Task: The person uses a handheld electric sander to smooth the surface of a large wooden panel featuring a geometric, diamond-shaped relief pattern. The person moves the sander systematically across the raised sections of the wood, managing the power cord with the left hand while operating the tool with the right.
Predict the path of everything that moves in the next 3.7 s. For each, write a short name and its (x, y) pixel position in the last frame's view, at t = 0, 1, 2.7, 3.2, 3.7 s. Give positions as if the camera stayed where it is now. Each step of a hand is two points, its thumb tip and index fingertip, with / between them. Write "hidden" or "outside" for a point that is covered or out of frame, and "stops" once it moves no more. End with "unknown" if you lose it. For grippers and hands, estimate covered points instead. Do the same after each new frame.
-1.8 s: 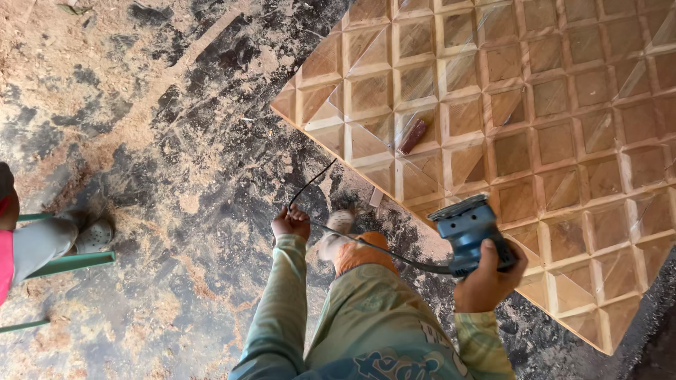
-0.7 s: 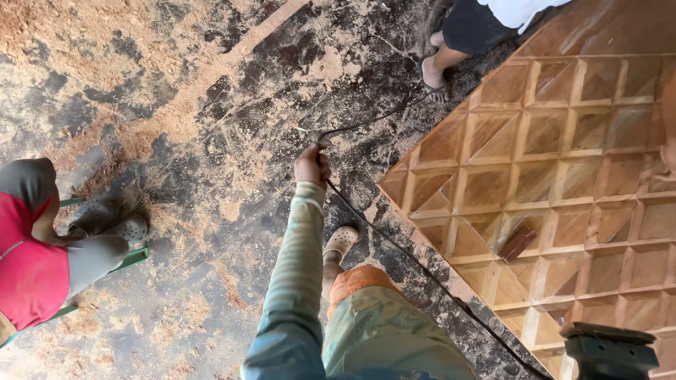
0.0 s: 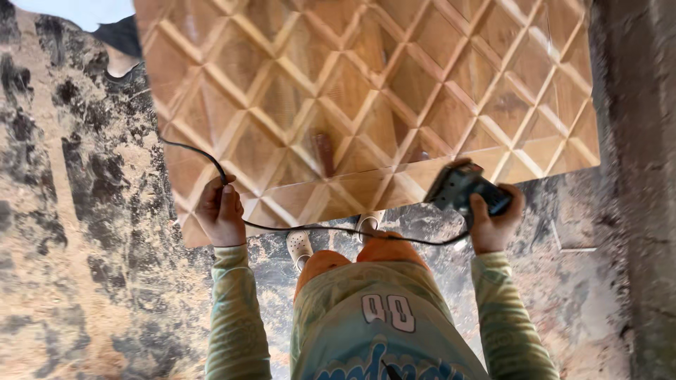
blue-black electric palm sander: (467, 193) (486, 132) hidden hidden (486, 106)
black power cord: (241, 217) (307, 193) (338, 202) (349, 200) (356, 196)
left hand: (229, 189)/(233, 182) (312, 189)/(311, 189) (342, 195)/(346, 205) (353, 191)/(358, 202) (359, 185)/(365, 199)
right hand: (475, 197)/(499, 187) (480, 151)/(503, 131) unknown

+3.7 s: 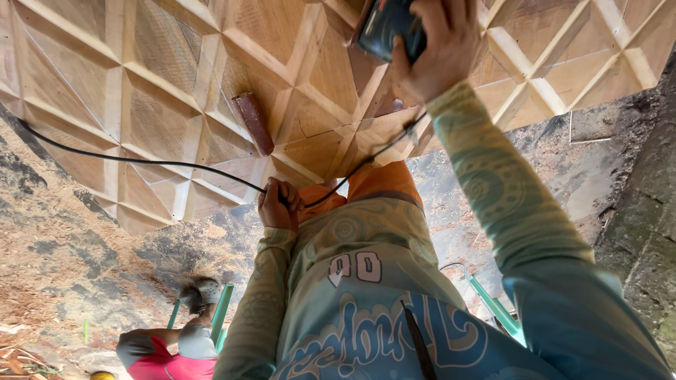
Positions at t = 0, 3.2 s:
black power cord: (269, 193) (299, 137)
left hand: (269, 177)/(281, 193) (297, 117)/(314, 136)

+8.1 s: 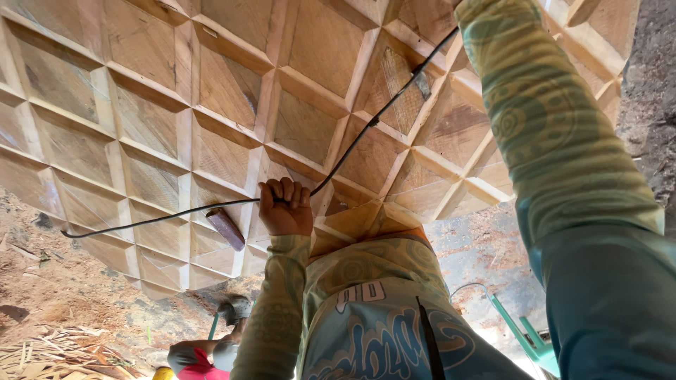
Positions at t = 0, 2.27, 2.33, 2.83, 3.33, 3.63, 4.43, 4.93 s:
blue-black electric palm sander: hidden hidden outside (361, 11) (344, 55) (340, 56) (399, 175) (388, 160)
black power cord: (269, 199) (277, 217) (277, 226) (272, 245) (276, 260) (274, 265) (279, 274) (276, 277)
left hand: (258, 184)/(276, 197) (269, 204)/(285, 210) (268, 214)/(284, 222) (264, 234)/(280, 244) (267, 247)/(282, 256) (264, 253)/(280, 263) (275, 262)/(287, 274) (273, 263)/(283, 276)

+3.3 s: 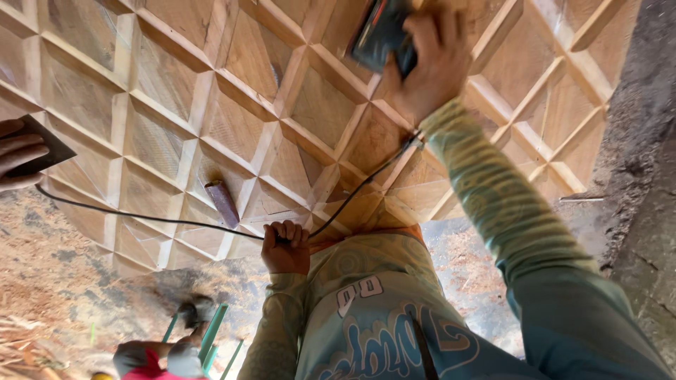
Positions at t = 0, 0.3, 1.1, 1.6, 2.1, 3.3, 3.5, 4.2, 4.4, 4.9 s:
blue-black electric palm sander: (384, 37) (380, 38) (414, 161) (405, 146) (406, 141) (403, 136) (406, 132) (398, 120) (379, 105) (385, 109)
black power cord: (272, 240) (269, 245) (270, 259) (266, 261) (267, 259) (270, 247) (274, 244) (275, 244) (275, 239) (276, 238)
left hand: (265, 225)/(280, 236) (261, 232)/(276, 243) (267, 245)/(278, 259) (265, 246)/(274, 260) (264, 244)/(273, 258) (268, 232)/(278, 246) (270, 229)/(279, 243) (271, 228)/(281, 242) (272, 225)/(282, 240) (272, 222)/(282, 237)
right hand: (401, 58)/(412, 31) (399, 54)/(407, 23) (418, 169)/(436, 142) (402, 162)/(409, 137) (404, 155)/(414, 127) (400, 154)/(409, 125) (401, 149)/(413, 120) (396, 139)/(408, 108) (381, 126)/(389, 95) (382, 129)/(393, 98)

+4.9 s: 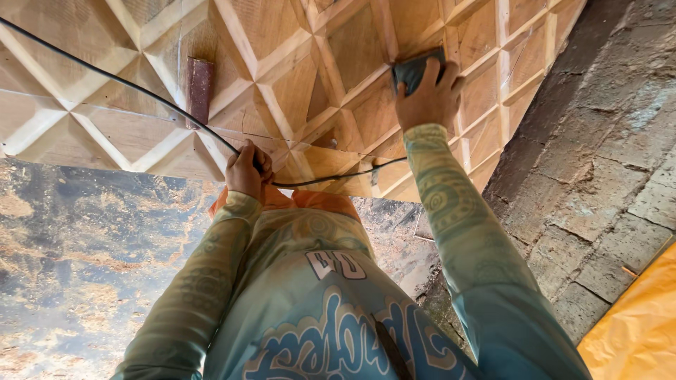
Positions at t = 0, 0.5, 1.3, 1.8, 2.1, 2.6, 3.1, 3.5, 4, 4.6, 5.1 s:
blue-black electric palm sander: (417, 72) (422, 90) (417, 67) (421, 92) (422, 83) (424, 79) (447, 132) (450, 130) (443, 123) (452, 131) (430, 139)
black power cord: (247, 160) (246, 163) (252, 156) (249, 157) (253, 154) (248, 158) (240, 182) (230, 188) (236, 175) (200, 140) (209, 177)
left hand: (249, 140)/(257, 161) (249, 145)/(256, 163) (256, 140)/(261, 158) (254, 139)/(260, 157) (256, 137)/(262, 156) (248, 140)/(257, 159) (231, 159)/(246, 177) (220, 169)/(238, 186) (233, 155)/(246, 175) (218, 139)/(222, 150) (202, 162)/(218, 177)
right hand: (402, 90)/(433, 63) (405, 107)/(434, 82) (401, 89)/(430, 63) (406, 110)/(433, 85) (409, 101)/(438, 75) (410, 97)/(439, 72) (452, 137)/(482, 118) (455, 131)/(483, 120) (448, 124)/(476, 118) (463, 138)/(487, 137) (437, 156)/(454, 129)

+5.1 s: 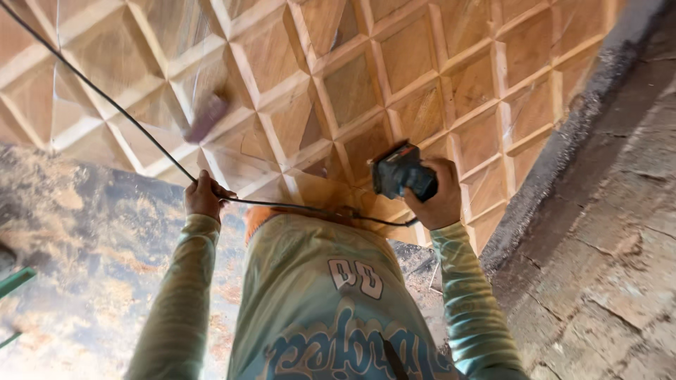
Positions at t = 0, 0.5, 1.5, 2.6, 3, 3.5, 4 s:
blue-black electric palm sander: (402, 173) (403, 182) (385, 204) (439, 196) (402, 190) (393, 163) (410, 148)
black power cord: (207, 189) (267, 232) (267, 209) (297, 213) (214, 150) stops
left hand: (202, 174)/(214, 189) (262, 216)/(277, 228) (257, 202)/(266, 205) (311, 212)/(301, 203) (375, 220)/(377, 189) (405, 206)/(409, 162) (408, 185)/(406, 139)
right hand: (409, 191)/(425, 166) (415, 190)/(416, 166) (402, 213)/(399, 189) (463, 189)/(465, 183) (420, 186)/(428, 186) (416, 162)/(418, 167) (418, 146)/(425, 136)

